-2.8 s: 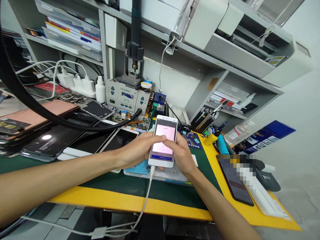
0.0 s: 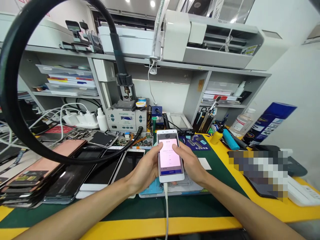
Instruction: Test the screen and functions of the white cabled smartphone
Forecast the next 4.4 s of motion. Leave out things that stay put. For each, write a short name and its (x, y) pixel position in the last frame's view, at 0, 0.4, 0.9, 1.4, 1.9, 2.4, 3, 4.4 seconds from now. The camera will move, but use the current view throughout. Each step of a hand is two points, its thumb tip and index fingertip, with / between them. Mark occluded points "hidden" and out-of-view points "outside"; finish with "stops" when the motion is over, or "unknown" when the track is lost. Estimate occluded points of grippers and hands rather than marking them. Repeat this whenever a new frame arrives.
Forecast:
left hand: (164, 143)/(176, 143) (163, 143)/(176, 143) (163, 143)/(173, 141) (165, 144)/(175, 144) (164, 146)/(163, 143) (169, 149)/(170, 143) (173, 156)/(178, 149) (163, 141)/(177, 143)
right hand: (173, 143)/(164, 141) (169, 155)/(162, 143) (173, 145)/(164, 141) (171, 147)/(164, 145) (168, 155)/(166, 148) (169, 156)/(165, 147) (174, 144)/(165, 141) (174, 142)/(165, 142)

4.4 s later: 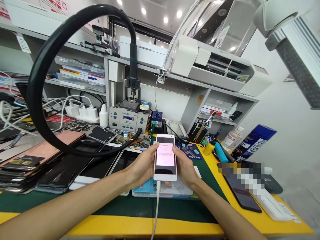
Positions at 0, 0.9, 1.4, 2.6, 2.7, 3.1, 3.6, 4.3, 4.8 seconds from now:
left hand: (162, 143)/(174, 147) (168, 159)/(174, 153) (168, 159)/(173, 154) (168, 156)/(173, 155) (168, 155)/(173, 155) (168, 154)/(174, 156) (166, 149)/(173, 151) stops

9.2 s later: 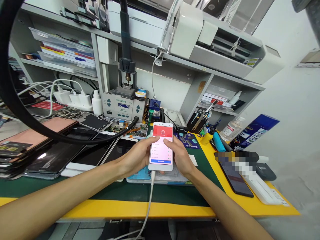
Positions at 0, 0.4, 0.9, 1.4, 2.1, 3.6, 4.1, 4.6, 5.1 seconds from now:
left hand: (160, 137)/(169, 140) (162, 140)/(169, 144) (163, 140)/(170, 144) (163, 140)/(171, 143) (165, 141)/(172, 145) (164, 140)/(171, 146) (161, 139)/(170, 143) (161, 140)/(171, 144) (165, 141)/(172, 145)

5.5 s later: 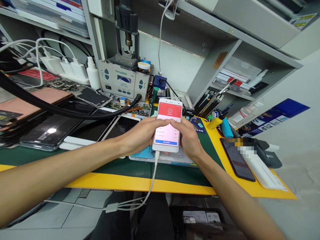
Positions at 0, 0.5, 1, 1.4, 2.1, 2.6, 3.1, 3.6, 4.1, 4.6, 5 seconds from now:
right hand: (171, 119)/(166, 117) (171, 119)/(165, 116) (171, 120)/(165, 115) (171, 120)/(165, 111) (170, 120)/(165, 111) (170, 120)/(166, 110) (170, 120)/(165, 112) (170, 121)/(165, 115) (170, 120)/(164, 113) (170, 119)/(163, 113) (170, 118)/(163, 115)

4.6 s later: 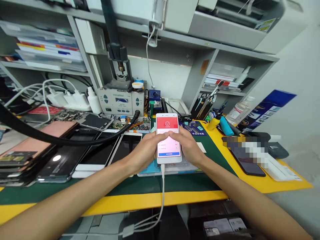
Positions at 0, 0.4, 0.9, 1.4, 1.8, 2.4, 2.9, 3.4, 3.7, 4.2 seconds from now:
left hand: (172, 132)/(177, 134) (171, 132)/(176, 134) (167, 129)/(174, 132) (162, 126)/(173, 125) (161, 124)/(175, 127) stops
right hand: (168, 131)/(162, 126) (169, 130)/(162, 128) (170, 131)/(162, 128) (176, 123)/(164, 130) (171, 133)/(164, 130) (168, 141)/(163, 131) (170, 133)/(163, 128) (171, 134)/(164, 130) (171, 137)/(164, 129) (170, 138)/(164, 129)

